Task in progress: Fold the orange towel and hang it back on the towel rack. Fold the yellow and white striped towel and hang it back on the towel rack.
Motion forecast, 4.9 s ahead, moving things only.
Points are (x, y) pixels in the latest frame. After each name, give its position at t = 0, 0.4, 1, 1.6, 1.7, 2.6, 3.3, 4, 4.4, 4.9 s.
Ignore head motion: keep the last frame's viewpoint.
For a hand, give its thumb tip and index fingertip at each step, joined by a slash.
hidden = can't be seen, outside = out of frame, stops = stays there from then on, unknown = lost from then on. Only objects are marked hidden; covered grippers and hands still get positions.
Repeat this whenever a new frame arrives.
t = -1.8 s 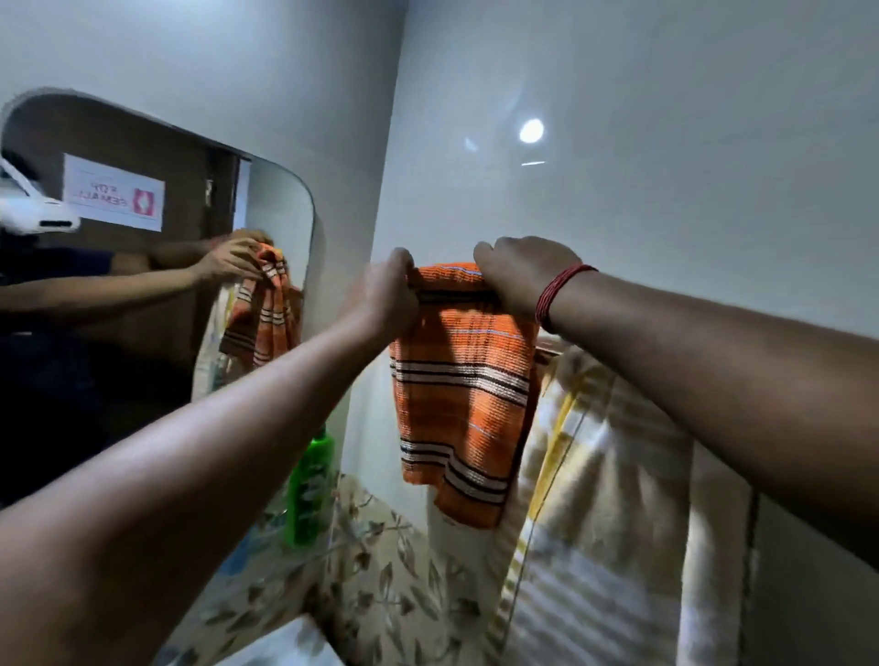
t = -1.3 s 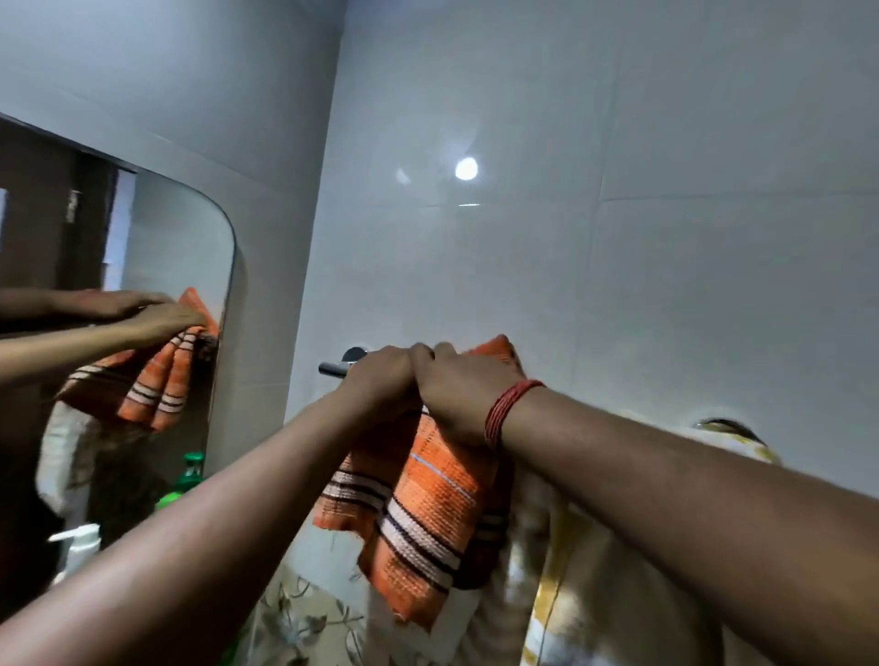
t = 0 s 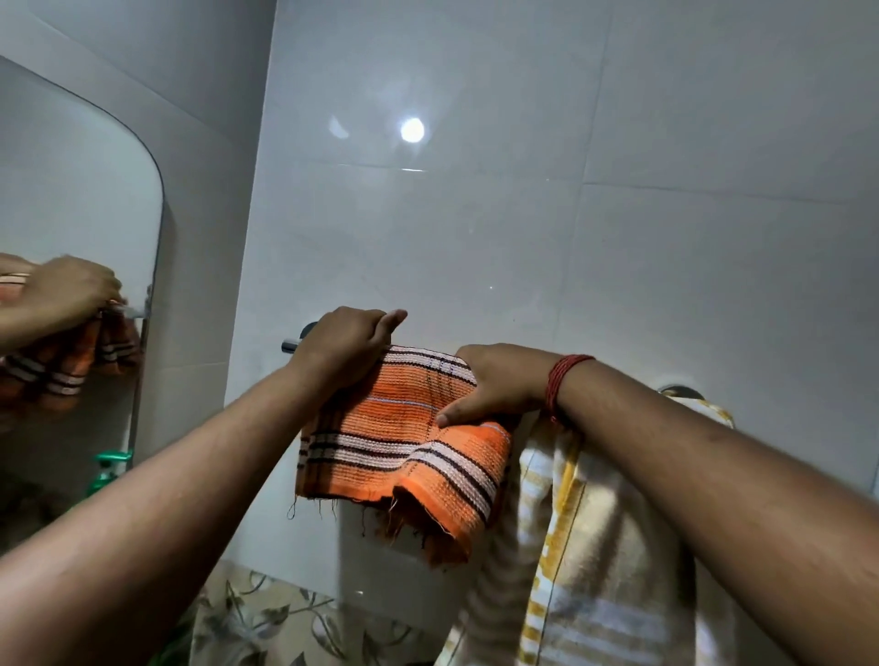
orange striped towel: (405, 433) (381, 426) (270, 430) stops
yellow and white striped towel: (597, 556) (597, 556) (574, 604) (568, 594) (560, 584) outside outside outside outside outside
left hand: (399, 307)/(381, 345) (388, 314)/(365, 331) (583, 456)/(554, 433) (636, 484)/(572, 447) (621, 485)/(572, 453) outside outside outside outside outside
right hand: (435, 419)/(451, 375) (416, 414)/(446, 362) (605, 483)/(691, 478) (598, 571)/(577, 573) (595, 613)/(571, 620) outside outside outside outside outside

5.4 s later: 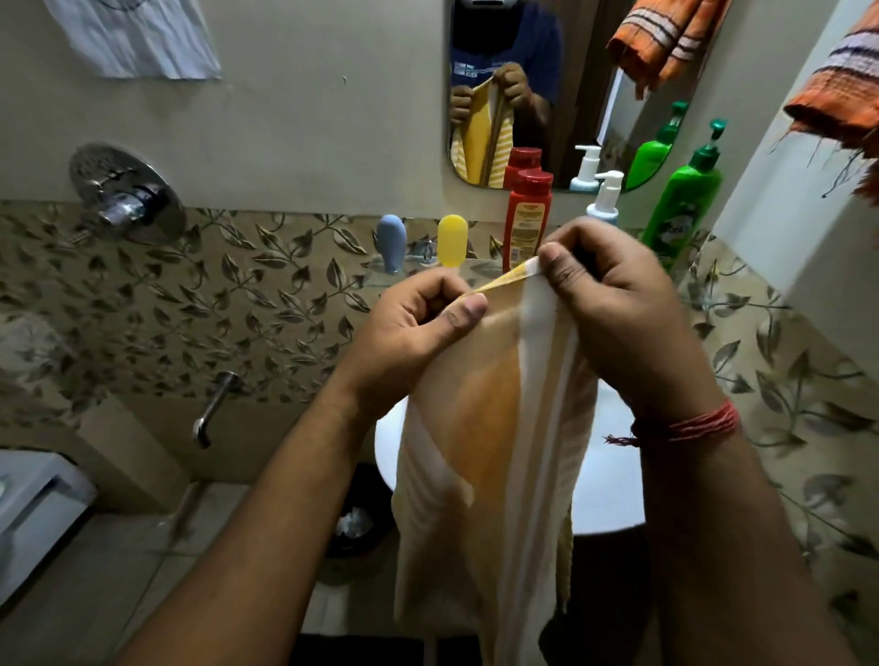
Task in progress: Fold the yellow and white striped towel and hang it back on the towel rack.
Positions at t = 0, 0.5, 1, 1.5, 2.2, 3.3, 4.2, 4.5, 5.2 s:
yellow and white striped towel: (492, 460) (486, 461) (468, 437) (486, 400) (464, 389) (441, 401) (442, 370) (440, 377) (455, 406)
left hand: (485, 297)/(478, 315) (496, 301)/(507, 291) (492, 282)/(487, 279) (450, 274)/(446, 283) (424, 254)/(426, 278) (486, 224)/(490, 245) (431, 237)/(424, 266) (388, 200)/(380, 240) (463, 236)/(463, 256)
right hand: (539, 247)/(535, 273) (510, 310)/(510, 326) (500, 272)/(495, 287) (575, 219)/(569, 239) (555, 208)/(561, 242) (458, 252)/(454, 255) (526, 205)/(519, 231) (486, 247)/(485, 279) (455, 229)/(463, 254)

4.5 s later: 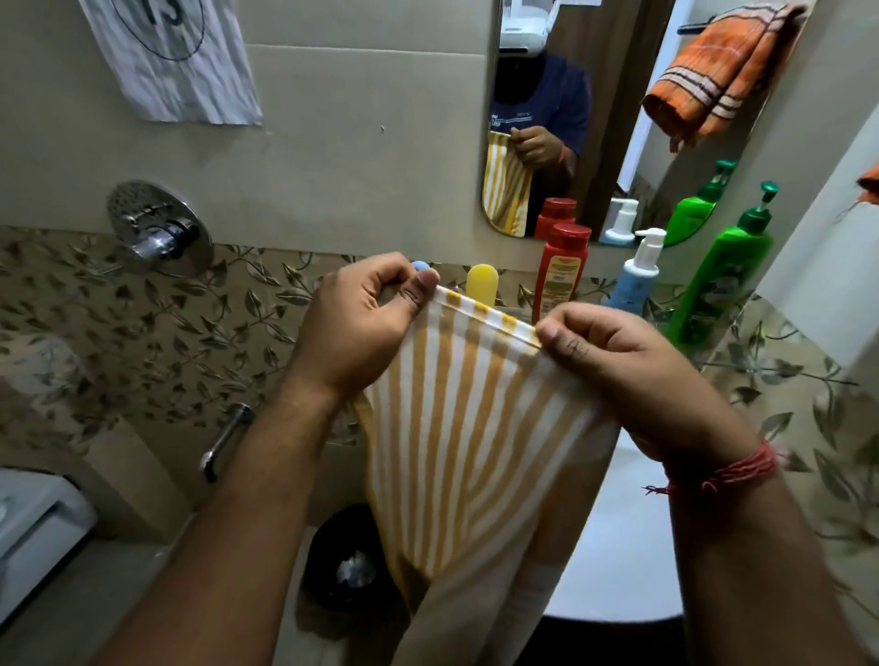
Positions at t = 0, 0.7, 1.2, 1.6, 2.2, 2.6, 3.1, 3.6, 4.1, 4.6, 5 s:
yellow and white striped towel: (481, 467) (497, 504) (506, 456) (491, 496) (497, 452) (485, 480) (501, 446) (498, 475) (506, 438) (500, 470) (493, 437)
left hand: (430, 266)/(420, 308) (511, 309)/(508, 329) (358, 274)/(368, 307) (514, 314)/(522, 335) (372, 261)/(366, 283) (506, 298)/(527, 309) (363, 252)/(381, 266) (514, 306)/(524, 325) (365, 253)/(377, 266) (524, 305)/(517, 329) (345, 257)/(352, 272)
right hand: (538, 325)/(535, 359) (504, 302)/(511, 329) (606, 316)/(596, 337) (498, 304)/(510, 334) (574, 302)/(580, 337) (510, 290)/(525, 330) (586, 299)/(599, 333) (512, 288)/(537, 328) (607, 273)/(609, 314) (516, 292)/(534, 332) (588, 300)/(603, 333)

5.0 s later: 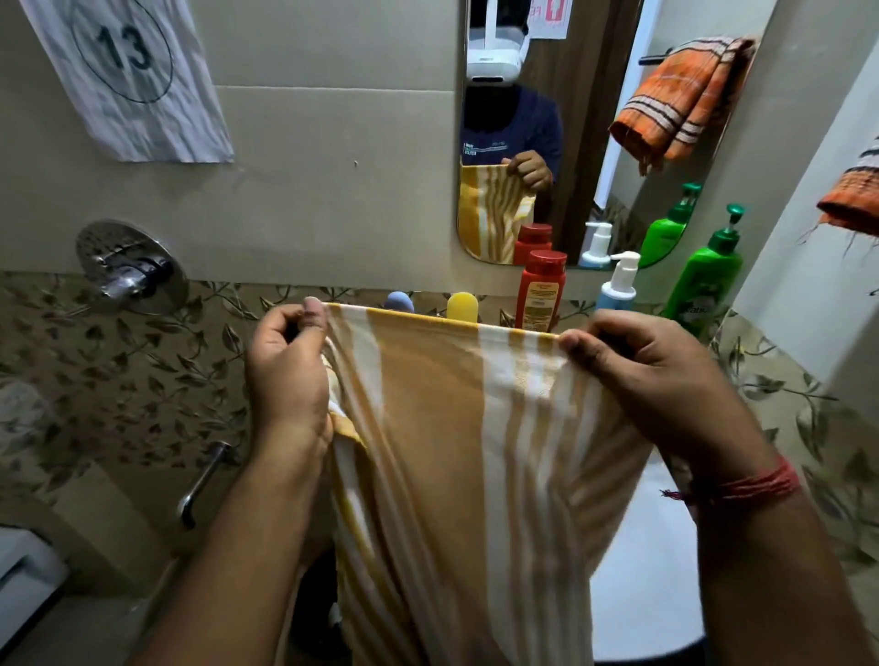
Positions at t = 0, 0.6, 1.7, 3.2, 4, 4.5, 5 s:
yellow and white striped towel: (474, 481) (484, 496) (436, 526) (444, 585) (451, 597) (461, 585) (494, 610)
left hand: (315, 296)/(322, 312) (398, 316)/(420, 331) (458, 377)/(469, 316) (431, 369)/(448, 357) (366, 331)/(387, 317) (283, 338)/(308, 319) (531, 444)/(521, 430)
right hand: (562, 335)/(580, 366) (546, 333)/(566, 372) (467, 370)/(460, 365) (467, 482)/(470, 504) (503, 503)/(466, 516) (544, 483)/(588, 530) (499, 441)/(500, 463)

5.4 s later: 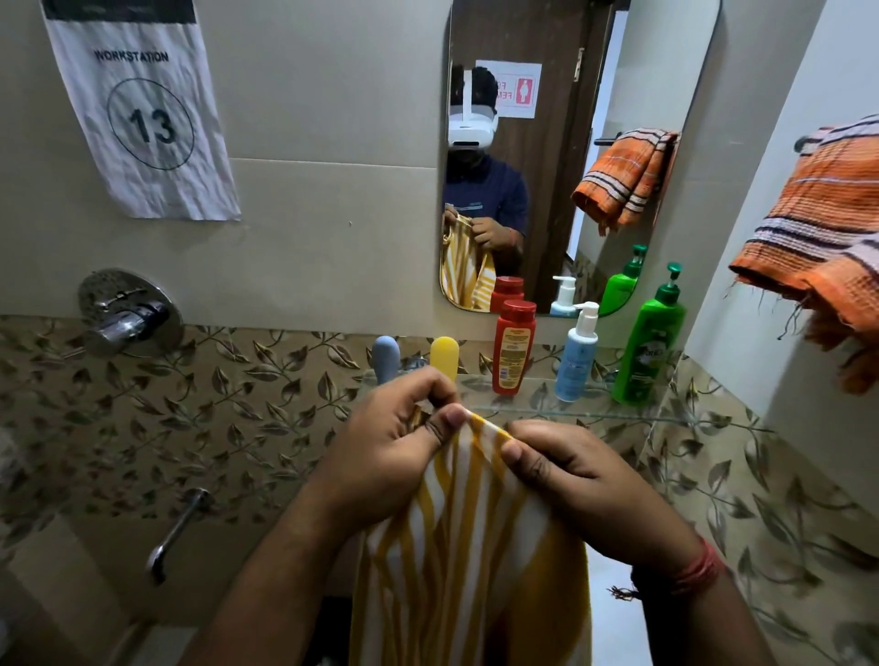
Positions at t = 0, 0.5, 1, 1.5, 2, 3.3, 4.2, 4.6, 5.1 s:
yellow and white striped towel: (474, 556) (462, 517) (457, 508) (484, 536) (478, 516) (475, 509) (430, 545) (480, 550) (482, 575)
left hand: (461, 408)/(463, 419) (362, 340)/(365, 353) (347, 342)/(350, 354) (499, 407)/(501, 404) (429, 368)/(431, 375) (392, 368)/(402, 374) (395, 350)/(426, 369) (454, 400)/(465, 390) (460, 435)/(464, 414)
right hand: (499, 444)/(517, 480) (520, 442)/(554, 481) (522, 415)/(531, 439) (495, 408)/(515, 437) (516, 424)/(548, 463) (527, 432)/(556, 465) (460, 457)/(444, 435) (469, 419)/(466, 418) (470, 445)/(483, 450)

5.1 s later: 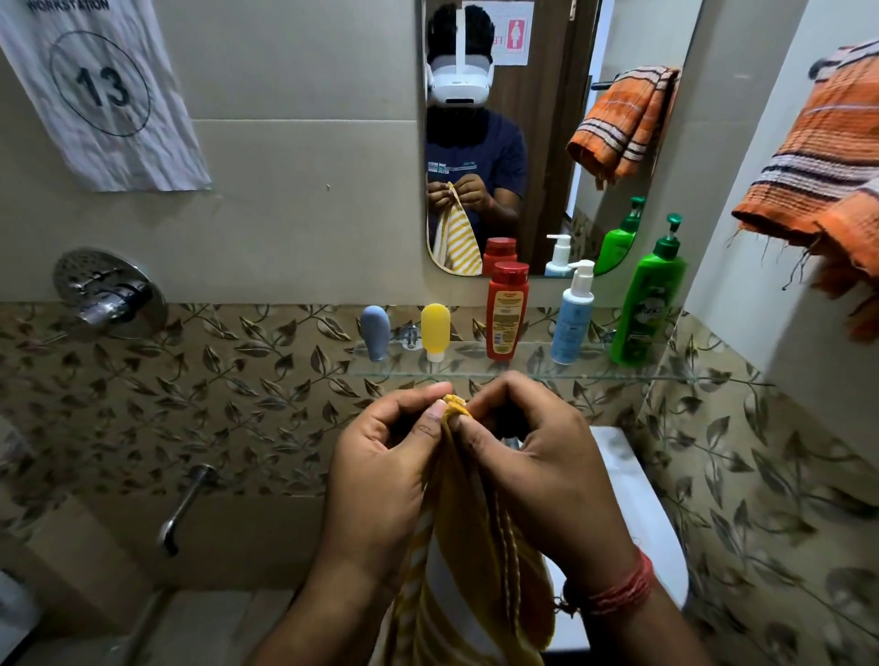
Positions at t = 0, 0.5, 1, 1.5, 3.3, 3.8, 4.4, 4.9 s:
yellow and white striped towel: (467, 549) (466, 603) (431, 586) (389, 548) (533, 562) (558, 548) (456, 490) (457, 492)
left hand: (442, 407)/(447, 384) (441, 429)/(451, 405) (366, 384)/(382, 359) (231, 360)/(230, 336) (226, 333)/(228, 315) (259, 325)/(270, 316) (348, 317)/(354, 300) (424, 329)/(432, 316)
right hand: (452, 417)/(466, 422) (461, 443)/(469, 445) (484, 520)/(457, 516) (517, 514)/(531, 539) (853, 476)/(803, 430) outside (531, 375)/(518, 359) (439, 345)/(458, 332)

